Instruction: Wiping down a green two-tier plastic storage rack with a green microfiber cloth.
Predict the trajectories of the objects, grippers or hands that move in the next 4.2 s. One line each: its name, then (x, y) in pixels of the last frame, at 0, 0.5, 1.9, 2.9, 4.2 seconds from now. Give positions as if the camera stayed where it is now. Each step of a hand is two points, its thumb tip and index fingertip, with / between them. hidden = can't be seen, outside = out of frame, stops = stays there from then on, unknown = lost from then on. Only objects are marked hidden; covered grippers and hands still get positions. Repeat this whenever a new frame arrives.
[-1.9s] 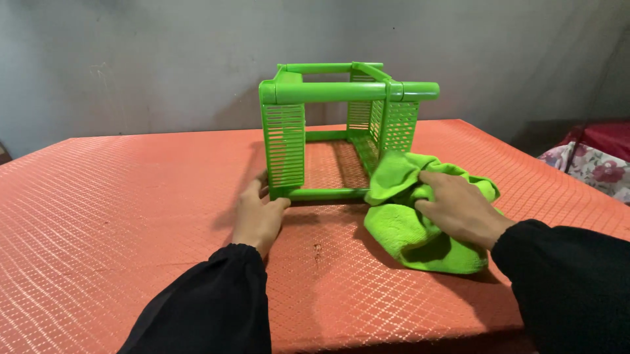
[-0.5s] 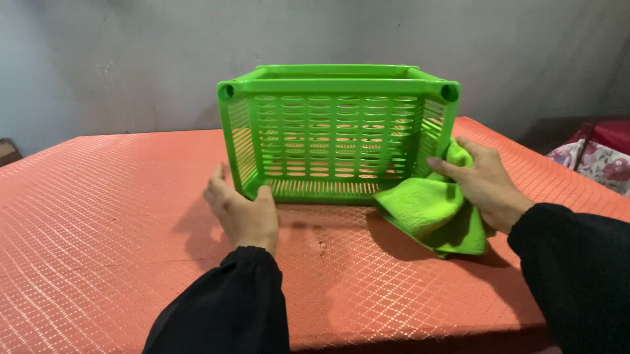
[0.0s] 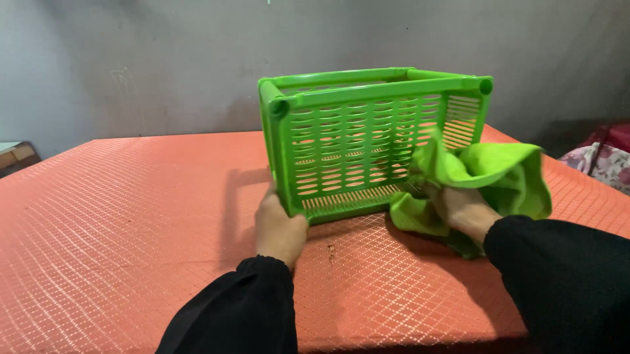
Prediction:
green plastic storage rack: (369, 144) (381, 147) (358, 142) (352, 139) (357, 142)
green microfiber cloth: (472, 192) (375, 193) (448, 205) (412, 236) (462, 209)
left hand: (288, 208)/(284, 180) (337, 221)/(324, 183) (277, 224)/(268, 195) (343, 227)/(344, 213) (264, 205)/(257, 196)
right hand: (431, 187)/(424, 169) (346, 176)/(335, 146) (413, 185)/(409, 153) (390, 194)/(387, 171) (410, 190)/(453, 142)

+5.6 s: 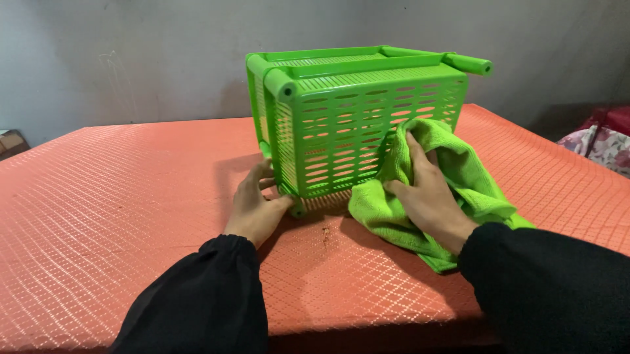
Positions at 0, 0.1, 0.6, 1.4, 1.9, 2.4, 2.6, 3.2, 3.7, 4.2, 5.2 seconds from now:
green plastic storage rack: (356, 126) (344, 125) (322, 119) (335, 121) (360, 120) (356, 120) (360, 120) (340, 121) (360, 124) (383, 118) (338, 123)
green microfiber cloth: (433, 195) (425, 193) (397, 205) (434, 206) (408, 214) (374, 216) (384, 206) (437, 195) (448, 178) (379, 204) (417, 216)
left hand: (289, 195)/(263, 155) (298, 195)/(286, 162) (311, 199)/(318, 170) (270, 187)/(245, 161) (312, 201)/(312, 185) (315, 204)/(315, 185) (320, 205)/(326, 186) (262, 185)/(234, 163) (267, 182)/(263, 176) (319, 198)/(321, 190) (291, 186)/(251, 161)
right hand: (388, 183)/(405, 131) (385, 181)/(396, 130) (355, 192)/(342, 158) (383, 197)/(384, 178) (362, 203)/(350, 183) (352, 194)/(342, 171) (365, 188)/(366, 160) (432, 154)/(430, 144) (412, 165)/(432, 132) (354, 160)/(342, 154) (407, 176)/(402, 159)

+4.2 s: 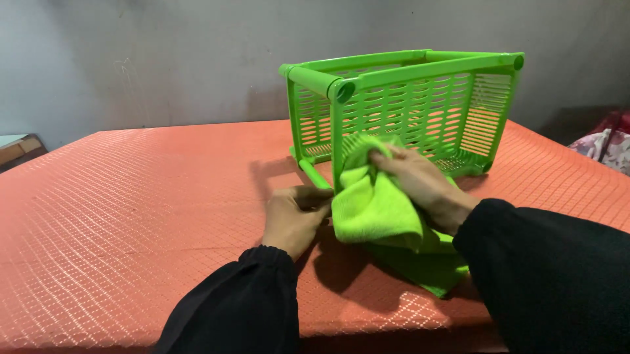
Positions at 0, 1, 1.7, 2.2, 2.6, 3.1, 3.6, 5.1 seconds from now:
green plastic storage rack: (396, 123) (351, 128) (362, 126) (364, 126) (363, 127) (366, 123) (350, 124) (357, 116)
green microfiber cloth: (392, 208) (431, 221) (440, 213) (399, 220) (403, 231) (409, 233) (459, 215) (409, 197)
left hand: (331, 203)/(333, 194) (303, 191)/(263, 166) (300, 206)/(295, 191) (319, 212)/(319, 198) (325, 213)/(325, 198) (338, 210)/(338, 202) (268, 175)/(237, 170) (312, 193)/(322, 176)
right hand: (367, 165)/(354, 158) (421, 180)/(414, 164) (403, 207)/(393, 180) (366, 187)/(363, 158) (376, 198)/(375, 193) (391, 186)/(392, 172) (450, 166)/(445, 163) (389, 216)/(353, 167)

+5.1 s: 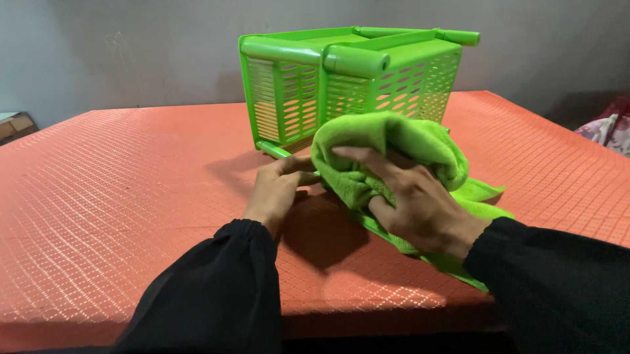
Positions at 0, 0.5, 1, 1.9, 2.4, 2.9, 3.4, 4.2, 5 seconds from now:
green plastic storage rack: (349, 96) (342, 102) (360, 106) (353, 102) (349, 103) (367, 112) (389, 108) (389, 107) (361, 107)
green microfiber cloth: (399, 179) (449, 189) (456, 200) (417, 203) (447, 206) (475, 173) (446, 181) (426, 192) (475, 189)
left hand: (304, 175)/(315, 159) (259, 160)/(241, 142) (294, 171)/(290, 154) (348, 196)/(364, 180) (302, 169)/(294, 150) (291, 165)/(285, 155) (326, 189)/(331, 173) (328, 191)/(335, 173) (287, 182)/(270, 157)
right hand: (378, 198)/(344, 148) (406, 186)/(398, 164) (411, 183)/(406, 159) (374, 171)/(401, 119) (430, 146)/(440, 130) (475, 112)/(497, 101) (385, 182)/(367, 164) (350, 175)/(355, 148) (437, 161)/(446, 147)

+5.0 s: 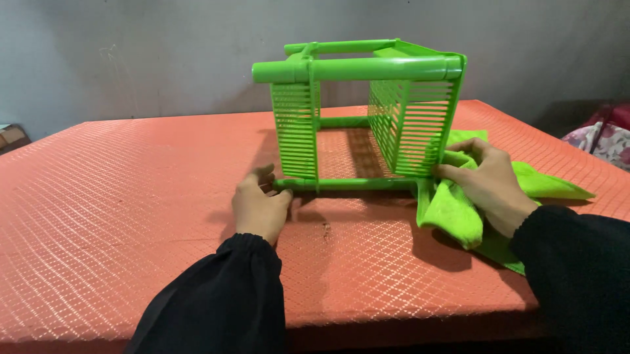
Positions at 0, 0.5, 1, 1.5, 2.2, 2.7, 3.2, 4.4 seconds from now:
green plastic storage rack: (362, 116) (358, 115) (363, 113) (364, 110) (373, 119) (357, 123) (365, 110) (350, 112)
green microfiber cloth: (477, 197) (462, 183) (420, 189) (423, 190) (509, 178) (460, 187) (403, 202) (396, 175)
left hand: (289, 191)/(271, 167) (301, 199)/(307, 183) (330, 208)/(330, 194) (333, 213)/(336, 194) (285, 183)/(265, 164) (300, 195)/(282, 155) (304, 200)/(324, 170) (328, 196)/(334, 180)
right hand: (439, 169)/(448, 154) (404, 192)/(394, 160) (399, 170)/(386, 120) (389, 181)/(393, 140) (510, 142)/(503, 143) (404, 195)/(403, 155) (357, 224)/(335, 176) (362, 179)/(352, 137)

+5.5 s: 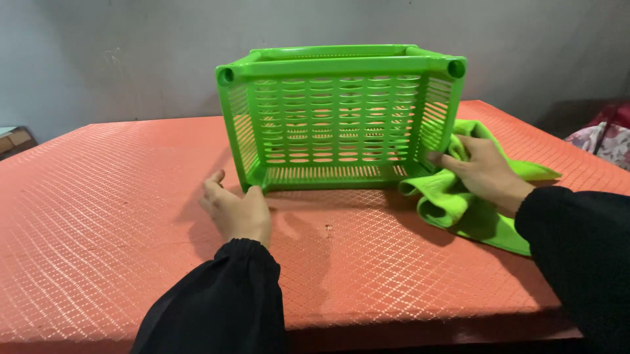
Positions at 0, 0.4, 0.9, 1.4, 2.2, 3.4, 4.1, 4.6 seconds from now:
green plastic storage rack: (340, 120) (354, 125) (377, 118) (381, 117) (337, 121) (350, 113) (349, 120) (358, 124)
green microfiber cloth: (472, 187) (461, 173) (402, 192) (404, 186) (449, 179) (411, 201) (476, 166) (453, 194)
left hand: (255, 188)/(231, 175) (271, 190)/(263, 181) (315, 204)/(319, 194) (317, 211)/(334, 196) (274, 196)/(257, 171) (325, 220)/(340, 201) (266, 188)/(238, 167) (295, 187)/(277, 166)
right hand: (428, 157)/(428, 153) (441, 128)/(452, 105) (350, 205)/(330, 171) (331, 199)/(342, 159) (410, 159)/(423, 140) (381, 191)/(379, 149) (485, 132)/(478, 123) (397, 199)/(390, 175)

